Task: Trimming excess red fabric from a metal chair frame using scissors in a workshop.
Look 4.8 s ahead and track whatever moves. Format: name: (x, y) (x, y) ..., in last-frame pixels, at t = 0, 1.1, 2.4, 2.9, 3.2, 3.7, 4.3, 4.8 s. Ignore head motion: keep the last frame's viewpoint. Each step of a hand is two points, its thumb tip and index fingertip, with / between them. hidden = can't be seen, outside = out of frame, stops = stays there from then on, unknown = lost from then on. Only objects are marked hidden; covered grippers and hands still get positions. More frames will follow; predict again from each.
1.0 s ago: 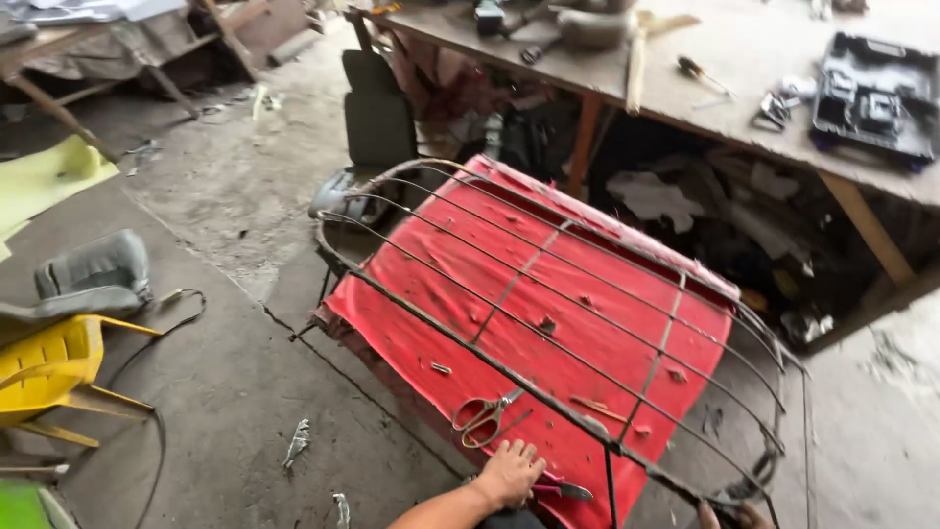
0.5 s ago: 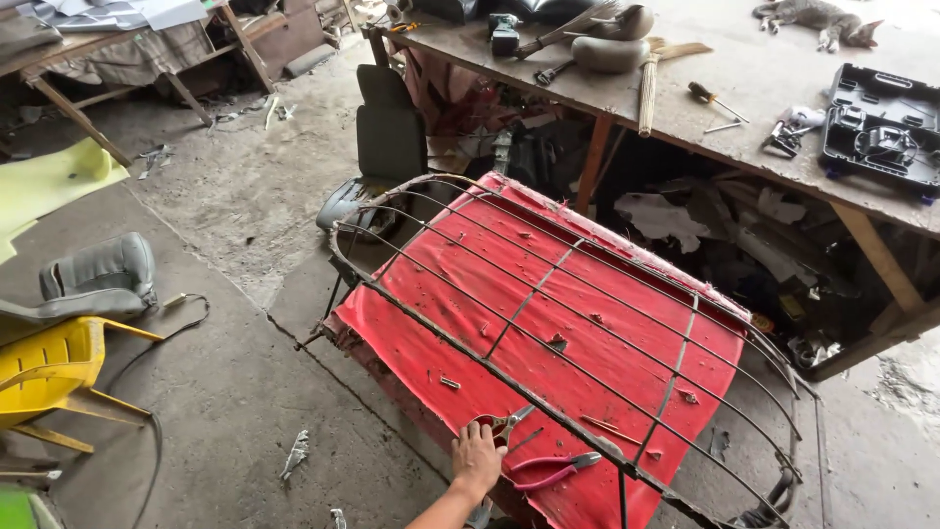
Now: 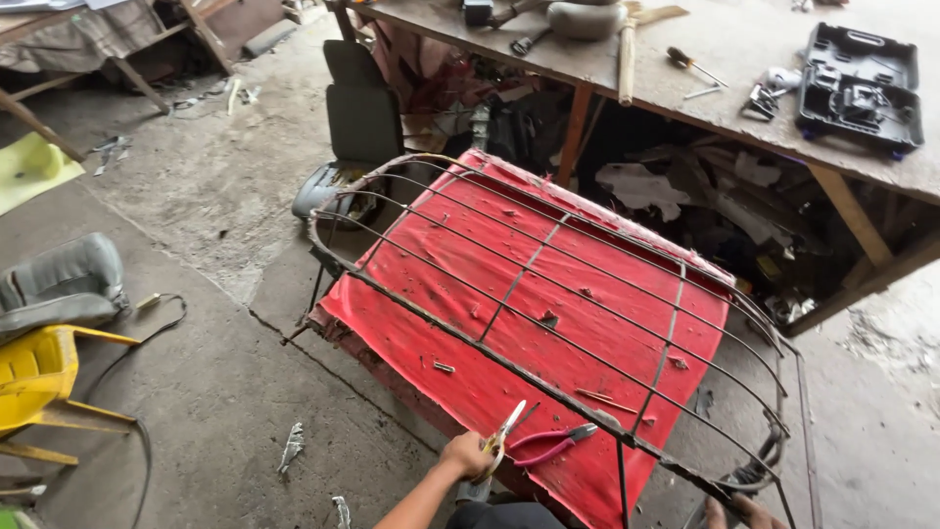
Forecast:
metal scissors: (496, 439) (589, 424) (631, 447) (631, 451) (650, 457) (651, 459) (672, 467) (683, 468)
dark fabric strip: hidden (653, 457) (715, 500) (703, 499) (707, 499) (711, 501) (724, 508) (722, 507)
left hand: (493, 455)/(480, 459) (554, 407)/(561, 400) (608, 428)/(610, 426) (607, 429)/(607, 430) (634, 430)/(631, 429) (631, 435)/(630, 435) (662, 448)/(651, 446) (678, 450)/(665, 440)
right hand: (699, 489)/(724, 482) (642, 470)/(664, 437) (718, 524)/(736, 502) (694, 502)/(715, 503) (698, 500)/(716, 503) (710, 510)/(723, 503) (727, 519)/(734, 509) (730, 527)/(741, 513)

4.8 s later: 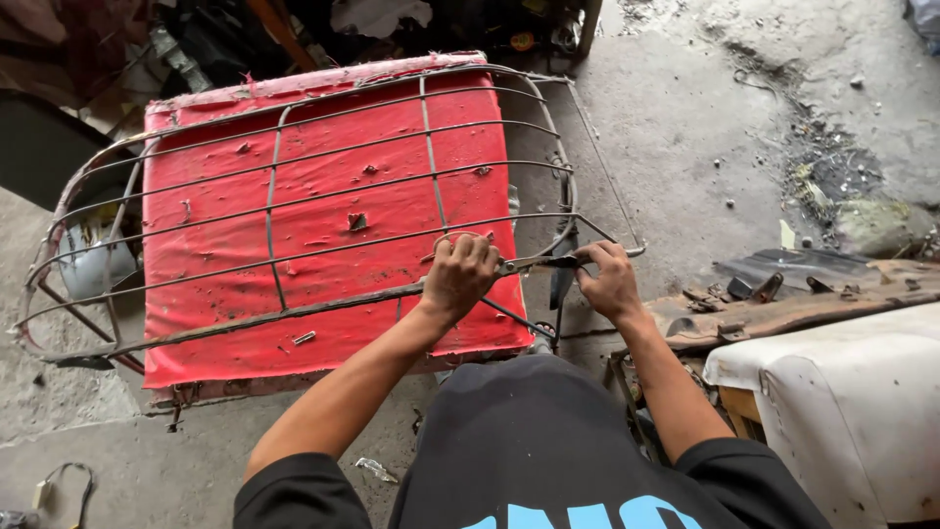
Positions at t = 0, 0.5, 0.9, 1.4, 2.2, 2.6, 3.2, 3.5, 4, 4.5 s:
metal scissors: (507, 266) (503, 270) (509, 269) (516, 266) (518, 276) (540, 275) (578, 267) (582, 264) (652, 294) (530, 362)
dark fabric strip: (562, 262) (558, 261) (541, 275) (540, 285) (565, 282) (576, 287) (606, 316) (620, 319) (822, 254) hidden
left hand: (496, 255)/(483, 256) (480, 267)/(475, 259) (482, 264)/(485, 257) (495, 261)/(498, 243) (480, 282)/(491, 265) (511, 276)/(513, 270) (559, 270)/(558, 261) (562, 274)/(561, 266) (630, 302)/(635, 292) (523, 398)/(517, 387)
right hand: (576, 270)/(575, 255) (577, 261)/(583, 261) (546, 251)/(536, 281) (543, 276)/(535, 294) (561, 289)/(563, 308) (570, 293)/(580, 311) (599, 327)/(620, 347) (615, 335)/(633, 356) (799, 267)/(791, 274) (558, 263)/(564, 248)

